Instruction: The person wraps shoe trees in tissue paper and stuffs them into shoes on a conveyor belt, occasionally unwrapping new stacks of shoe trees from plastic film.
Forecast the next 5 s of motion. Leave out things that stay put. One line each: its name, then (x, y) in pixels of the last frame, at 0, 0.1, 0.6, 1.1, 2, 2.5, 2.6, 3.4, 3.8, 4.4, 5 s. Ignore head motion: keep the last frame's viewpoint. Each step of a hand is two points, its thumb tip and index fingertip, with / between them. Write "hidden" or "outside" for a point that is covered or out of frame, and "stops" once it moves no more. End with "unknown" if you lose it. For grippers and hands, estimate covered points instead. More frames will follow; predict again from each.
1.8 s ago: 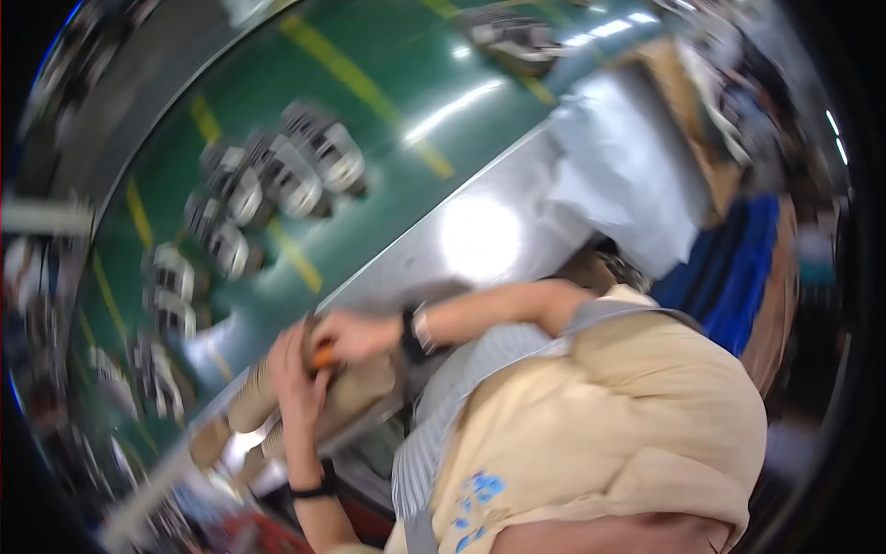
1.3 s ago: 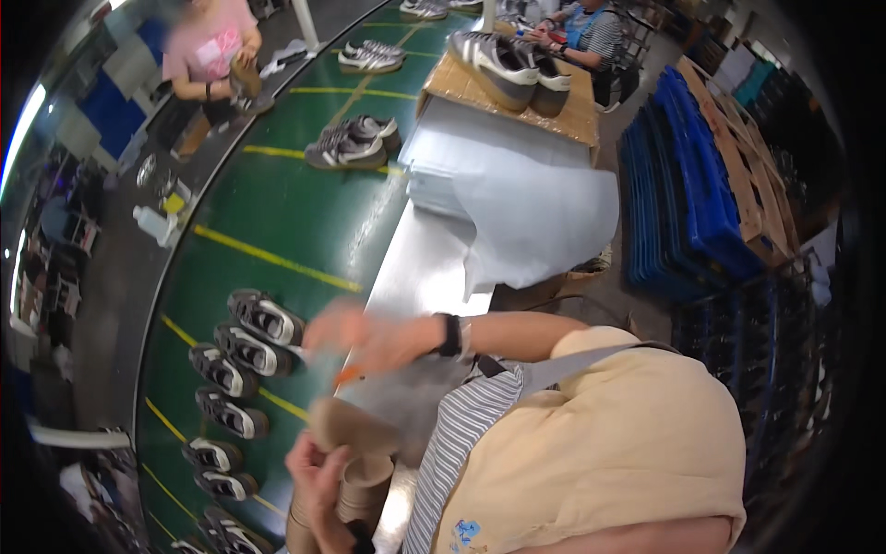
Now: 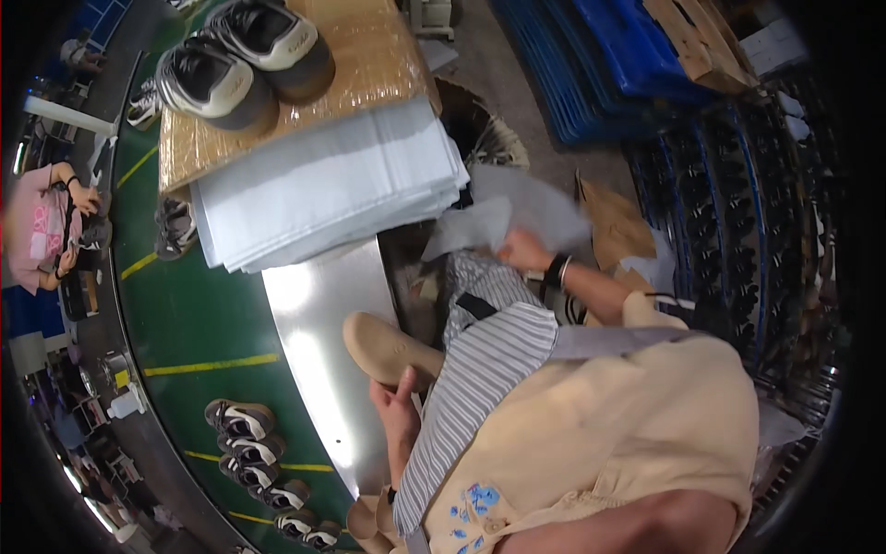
grey sneaker with white stripes: (252, 447) (252, 447) (252, 447) (252, 447) (252, 447) (252, 447) (252, 447) (252, 447) (234, 448) (233, 449) (237, 458)
brown cardboard shoe tree: (388, 349) (393, 346) (330, 344) (262, 445) (223, 476) (231, 466) (222, 462) (273, 477) (267, 448) (251, 442) (246, 451)
white tissue paper sheet: (505, 219) (499, 235) (375, 292) (228, 374) (233, 458) (205, 437) (209, 436) (276, 470) (272, 439) (253, 433) (249, 441)
left hand: (410, 369)/(394, 355) (416, 366)/(400, 352) (365, 350)/(333, 337) (292, 418)/(277, 420) (287, 467)/(257, 450) (232, 463)/(224, 447) (224, 453)/(221, 447) (278, 475)/(267, 468) (258, 452)/(247, 460) (236, 442)/(232, 442) (234, 443)/(233, 443)
right hand: (503, 254)/(509, 253) (485, 268)/(490, 264) (318, 325)/(303, 297) (272, 477)/(246, 485) (239, 494)/(189, 485) (223, 498)/(190, 464) (227, 491)/(191, 465) (278, 485)/(239, 468) (269, 448)/(250, 433) (253, 445)/(235, 436) (260, 450)/(236, 450)

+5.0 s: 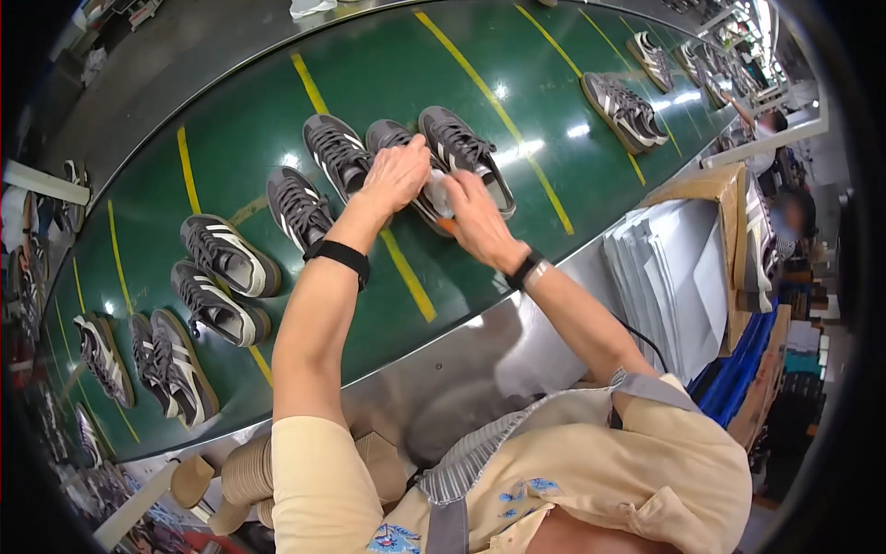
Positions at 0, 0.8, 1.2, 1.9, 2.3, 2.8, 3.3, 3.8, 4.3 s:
grey sneaker with white stripes: (407, 173) (439, 150) stops
brown cardboard shoe tree: hidden (369, 472) (355, 467) (482, 414) (506, 310) (647, 271) (619, 335) (556, 300) (574, 271)
white tissue paper sheet: hidden hidden hidden (667, 273) (548, 316) (606, 332) (619, 335) (540, 286) (574, 271)
left hand: (422, 167)/(416, 164) (372, 503)/(352, 484) (352, 492)/(323, 471) (482, 444)/(478, 421) (552, 328)/(544, 288) (562, 454)/(573, 409) (598, 291)/(599, 289) (546, 310)/(537, 272) (561, 248)/(548, 230)
right hand: (441, 218)/(445, 182) (394, 473)/(384, 462) (363, 492)/(363, 482) (664, 277)/(671, 272) (596, 371)/(616, 318) (612, 303)/(673, 230) (649, 379)/(681, 325) (560, 346)/(587, 277) (596, 306)/(611, 256)

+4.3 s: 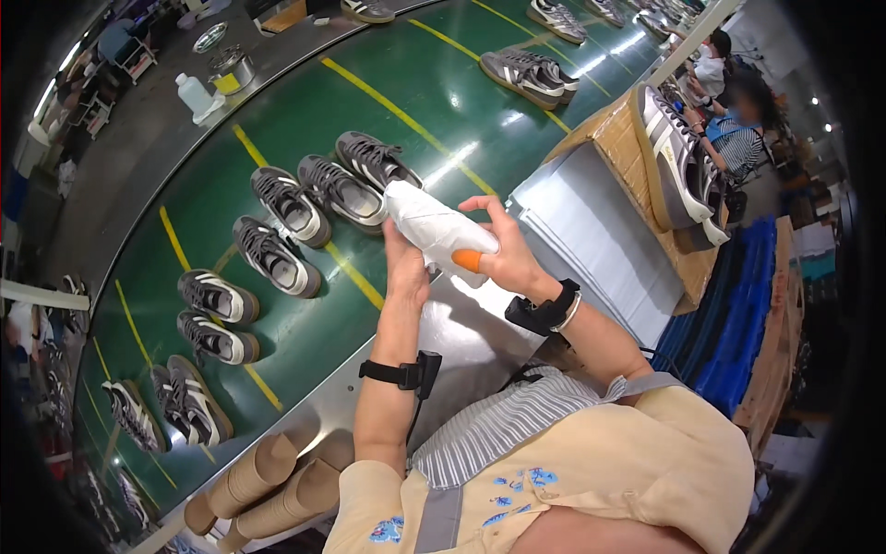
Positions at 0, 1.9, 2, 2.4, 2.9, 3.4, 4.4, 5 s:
grey sneaker with white stripes: (377, 162) (388, 159) (390, 158) (410, 173) (567, 42) stops
grey sneaker with white stripes: (275, 256) (275, 256) (275, 256) (275, 256) (275, 256) (265, 253) hidden (395, 126)
grey sneaker with white stripes: (291, 205) (291, 205) (291, 205) (291, 205) (289, 187) (288, 198) hidden (435, 106)
grey sneaker with white stripes: (217, 337) (217, 337) (217, 337) (217, 337) (210, 330) (196, 329) (262, 220) (262, 220)
grey sneaker with white stripes: (217, 296) (217, 296) (217, 296) (217, 296) (217, 296) (212, 306) (292, 189) (292, 189)
brown cardboard shoe tree: hidden hidden hidden hidden hidden hidden (249, 438) (415, 392)
left hand: (427, 219)/(418, 208) (385, 158)/(382, 148) (388, 158)/(384, 148) (356, 186)/(349, 174) (256, 330)/(224, 304) (210, 352)/(212, 345) (262, 453)/(242, 435) (412, 393)/(406, 380)
right hand: (460, 255)/(466, 208) (400, 170)/(401, 154) (400, 169)/(401, 153) (407, 167)/(404, 139) (295, 248)/(276, 216) (264, 259)/(252, 228) (248, 432)/(250, 433) (555, 214)/(557, 203)

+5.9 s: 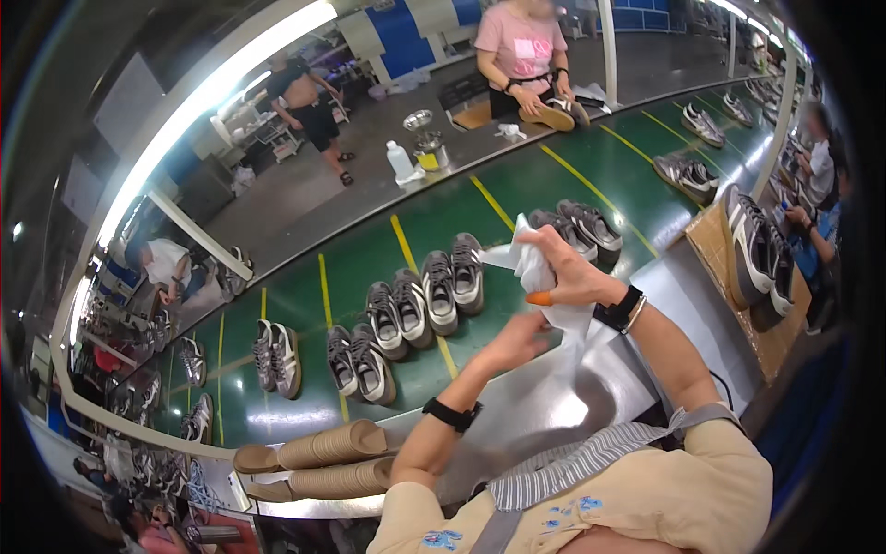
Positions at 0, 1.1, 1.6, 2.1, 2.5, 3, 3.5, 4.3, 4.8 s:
grey sneaker with white stripes: (439, 292) (439, 292) (463, 293) (463, 299) (457, 289) (463, 300) (467, 289) stops
brown cardboard shoe tree: (543, 263) (462, 321) (493, 306) (473, 305) hidden hidden hidden hidden hidden
white tissue paper sheet: (550, 281) (462, 321) (491, 306) (473, 305) hidden hidden hidden hidden hidden
brown cardboard shoe tree: hidden hidden hidden hidden hidden hidden (350, 473) (349, 465) (483, 421)
left hand: (541, 352)/(553, 314) (458, 325)/(456, 313) (468, 323)/(463, 316) (462, 297)/(456, 291) (459, 290)/(455, 288) (406, 318)/(405, 303) (346, 487)/(337, 465) (364, 491)/(349, 446) (481, 438)/(485, 420)
right hand: (534, 290)/(525, 236) (475, 350)/(484, 304) (504, 324)/(511, 296) (482, 309)/(486, 287) (461, 312)/(465, 293) (475, 305)/(471, 287) (427, 351)/(424, 339) (355, 480)/(359, 477) (661, 316)/(661, 310)

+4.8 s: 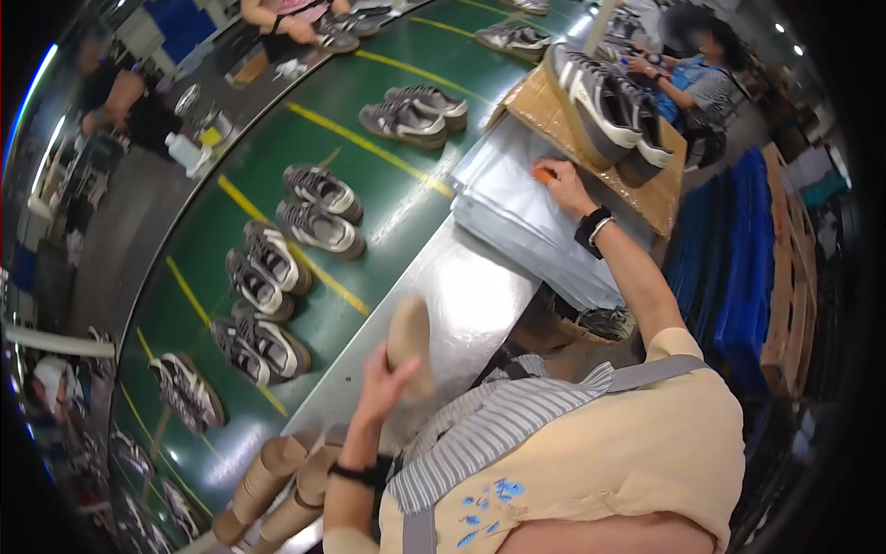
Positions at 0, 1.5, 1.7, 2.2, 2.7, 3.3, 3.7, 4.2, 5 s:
grey sneaker with white stripes: (323, 193) (323, 193) (323, 193) (323, 193) (321, 173) (313, 175) (322, 172) (302, 171) (302, 171)
grey sneaker with white stripes: (277, 256) (277, 256) (277, 256) (277, 256) (277, 256) (277, 256) (277, 256) (321, 262) (389, 365)
brown cardboard shoe tree: (410, 343) (379, 224) (396, 232) (372, 170) (351, 171) (343, 187) hidden hidden hidden
white tissue paper sheet: (526, 180) (357, 218) (390, 234) (361, 171) (346, 171) (340, 186) hidden hidden hidden
left hand: (419, 362)/(410, 342) (387, 229)/(381, 206) (388, 233)/(372, 209) (317, 193)/(312, 179) (330, 173)/(322, 169) (321, 171)/(314, 174) (284, 260)/(265, 240) (273, 233)/(260, 222) (332, 327)/(326, 309)
right hand: (535, 177)/(532, 171) (351, 224)/(349, 203) (353, 215)/(351, 179) (397, 177)/(390, 157) (367, 163)/(366, 142) (343, 186)/(340, 173) (341, 173)/(330, 154) (289, 219)/(276, 210) (353, 312)/(350, 305)

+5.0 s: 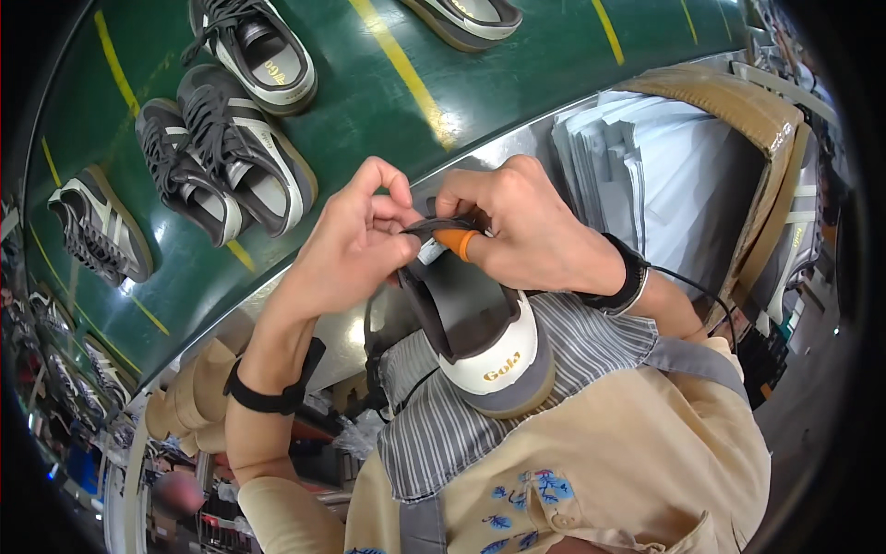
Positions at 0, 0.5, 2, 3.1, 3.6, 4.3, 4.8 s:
grey sneaker with white stripes: (257, 50) (257, 50) (257, 50) (303, 1) (220, 40) stops
grey sneaker with white stripes: (473, 316) (453, 327) (456, 272) outside (225, 11) (221, 37) outside
pair of grey striped sneakers: (101, 226) (101, 226) (101, 226) (101, 226) (107, 210) (80, 296) (76, 346)
left hand: (414, 246)/(403, 197) (393, 264)/(402, 202) (314, 228)/(292, 198) (113, 195)/(98, 194) (86, 199)/(82, 195) (93, 291)/(90, 282) (148, 436)/(139, 434)
right hand: (462, 230)/(461, 216) (440, 237)/(440, 224) (494, 166)/(491, 146) (359, 76)/(343, 30) (241, 150)/(197, 112) (180, 113)/(172, 72) outside

